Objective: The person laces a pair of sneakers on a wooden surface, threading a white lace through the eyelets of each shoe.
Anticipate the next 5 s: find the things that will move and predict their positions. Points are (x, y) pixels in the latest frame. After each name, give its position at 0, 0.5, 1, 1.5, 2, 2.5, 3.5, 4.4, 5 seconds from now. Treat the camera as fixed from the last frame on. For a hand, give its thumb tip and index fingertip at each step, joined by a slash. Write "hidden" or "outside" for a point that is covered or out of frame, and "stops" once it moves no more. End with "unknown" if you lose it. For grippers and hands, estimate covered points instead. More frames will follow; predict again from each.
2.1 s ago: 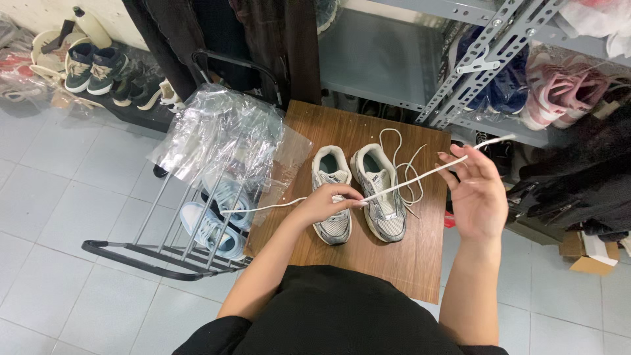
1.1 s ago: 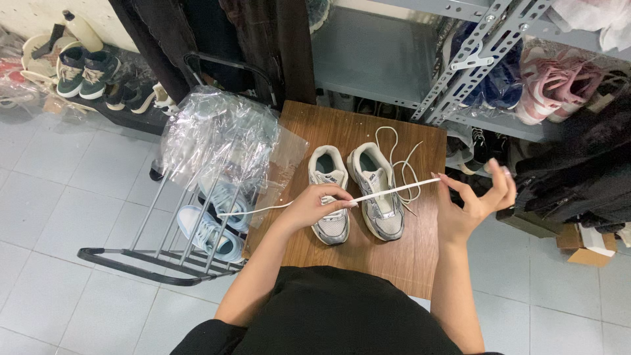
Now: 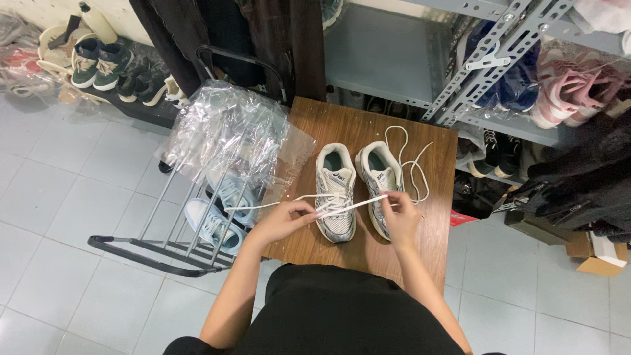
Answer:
white shoelace: (330, 209) (321, 209) (331, 209) (344, 211) (338, 211) (337, 211) (338, 211) (319, 184) (294, 175)
white and grey sneaker: (335, 192) (335, 192) (335, 192) (336, 194) (335, 193) (336, 194) (337, 195) (332, 192) (321, 186)
left hand: (316, 218)/(318, 218) (302, 223)/(297, 224) (325, 203)/(323, 201) (347, 195)/(346, 196) (342, 193)/(343, 195) (344, 193)/(345, 194) (341, 201)/(347, 193) (258, 164)/(257, 165) (209, 146)/(206, 149)
right hand: (384, 197)/(386, 194) (360, 198)/(360, 196) (360, 199)/(363, 194) (364, 202)/(362, 199) (356, 200)/(361, 193) (355, 197)/(359, 192) (356, 193)/(360, 186) (353, 193)/(348, 184) (345, 197)/(343, 190)

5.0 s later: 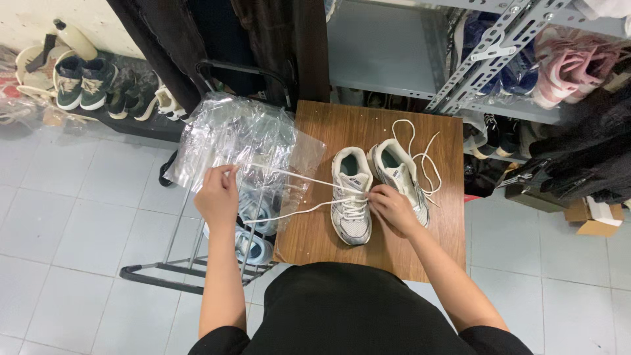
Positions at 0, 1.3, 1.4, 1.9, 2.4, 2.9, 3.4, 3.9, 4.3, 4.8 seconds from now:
white shoelace: (320, 187) (315, 188) (315, 188) (319, 186) (319, 187) (358, 199) (354, 201) (326, 194) (324, 195) (337, 202)
left hand: (233, 169)/(230, 173) (240, 180)/(238, 180) (242, 179)/(239, 181) (244, 170)/(240, 171) (216, 162)/(213, 167) (322, 193)/(305, 166) (306, 184)/(305, 179) (271, 182)/(269, 177) (282, 191)/(280, 185) (318, 212)/(316, 205)
right hand: (371, 203)/(368, 196) (370, 209)/(370, 203) (370, 211)/(368, 202) (372, 206)/(369, 194) (370, 209)/(366, 196) (426, 175)/(412, 176) (401, 255)/(404, 228) (335, 202)/(333, 190) (331, 202)/(333, 200) (346, 201)/(342, 197)

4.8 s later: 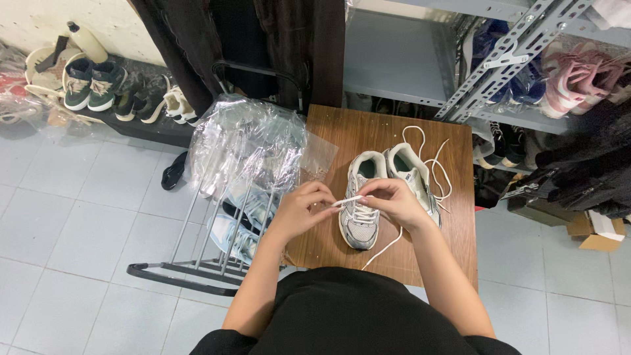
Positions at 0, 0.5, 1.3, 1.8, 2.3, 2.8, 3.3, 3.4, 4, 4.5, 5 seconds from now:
white shoelace: (355, 201) (357, 201) (356, 199) (355, 212) (352, 211) (348, 213) (349, 210) (350, 211) (390, 194) (395, 203) (377, 214)
left hand: (336, 210)/(334, 203) (322, 184)/(326, 174) (316, 171)/(321, 158) (346, 199)/(345, 191) (349, 199)/(346, 195) (347, 198)/(347, 196) (350, 198)/(355, 186) (353, 196)/(356, 187) (351, 208)/(359, 190) (374, 190)/(371, 179) (379, 190)/(374, 185)
right hand: (363, 201)/(360, 197) (373, 210)/(375, 205) (368, 212)/(363, 208) (332, 243)/(324, 238) (324, 253)/(318, 248) (362, 202)/(361, 195) (360, 199)/(361, 194) (366, 196)/(370, 194) (514, 180)/(520, 183) (527, 205)/(533, 208) (377, 225)/(388, 212)

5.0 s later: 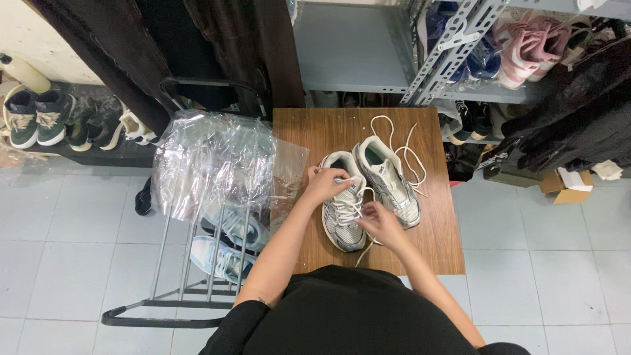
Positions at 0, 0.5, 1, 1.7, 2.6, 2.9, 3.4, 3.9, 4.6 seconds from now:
white shoelace: (355, 209) (360, 206) (342, 197) (350, 197) (347, 209) (346, 213) (340, 214) (336, 214) (353, 218)
left hand: (353, 185)/(348, 181) (363, 199)/(356, 195) (273, 187)/(280, 189) (345, 192)/(348, 179) (351, 219)/(356, 218) (342, 227)/(347, 224) (331, 230)/(331, 226) (325, 236)/(324, 233) (350, 200)/(354, 192)
right hand: (356, 220)/(365, 206) (357, 217)/(362, 215) (398, 189)/(393, 195) (415, 198)/(411, 200) (405, 203)/(405, 194) (397, 203)/(398, 195) (384, 198)/(385, 195) (368, 197)/(369, 195) (363, 193)/(368, 186)

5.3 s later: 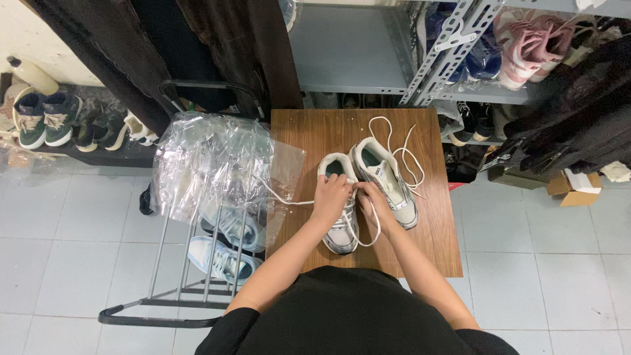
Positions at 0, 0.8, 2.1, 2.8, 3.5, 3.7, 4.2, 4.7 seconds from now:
white shoelace: (353, 217) (310, 193) (320, 195) (324, 213) (323, 214) (324, 214) (315, 215) (317, 213)
left hand: (350, 193)/(348, 192) (239, 195)/(237, 196) (265, 188)/(264, 178) (308, 201)/(310, 190) (317, 196)/(315, 191) (317, 196)/(317, 191) (321, 195)/(320, 191) (323, 193)/(324, 185)
right hand: (361, 194)/(356, 185) (355, 201)/(351, 185) (339, 204)/(337, 194) (328, 248)/(318, 236) (312, 258)/(304, 246) (317, 250)/(312, 241) (333, 199)/(330, 191) (333, 195)/(332, 193)

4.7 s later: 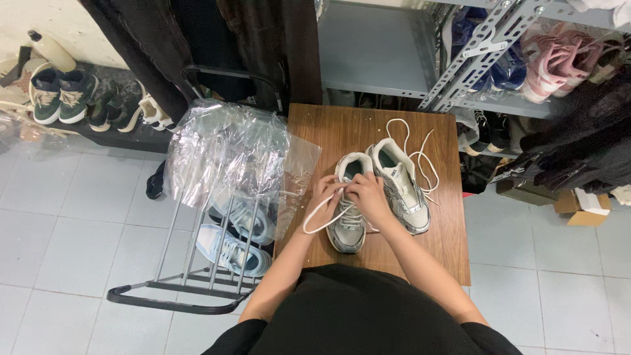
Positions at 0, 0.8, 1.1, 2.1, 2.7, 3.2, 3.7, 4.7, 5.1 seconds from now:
white shoelace: (330, 212) (372, 202) (371, 225) (364, 200) (374, 209) (366, 210) (359, 210) (365, 216) (365, 214)
left hand: (339, 192)/(340, 184) (344, 191)/(344, 185) (360, 213)/(366, 206) (338, 193)/(340, 185) (376, 213)/(374, 212) (365, 216)/(363, 214) (358, 221)/(358, 220) (368, 195)/(371, 190) (365, 187)/(365, 187)
right hand: (348, 196)/(347, 193) (452, 214)/(455, 218) (410, 243)/(411, 245) (440, 213)/(441, 203) (414, 219)/(415, 214) (403, 214)/(406, 206) (385, 198)/(382, 192) (376, 193)/(381, 188) (376, 190)/(371, 185)

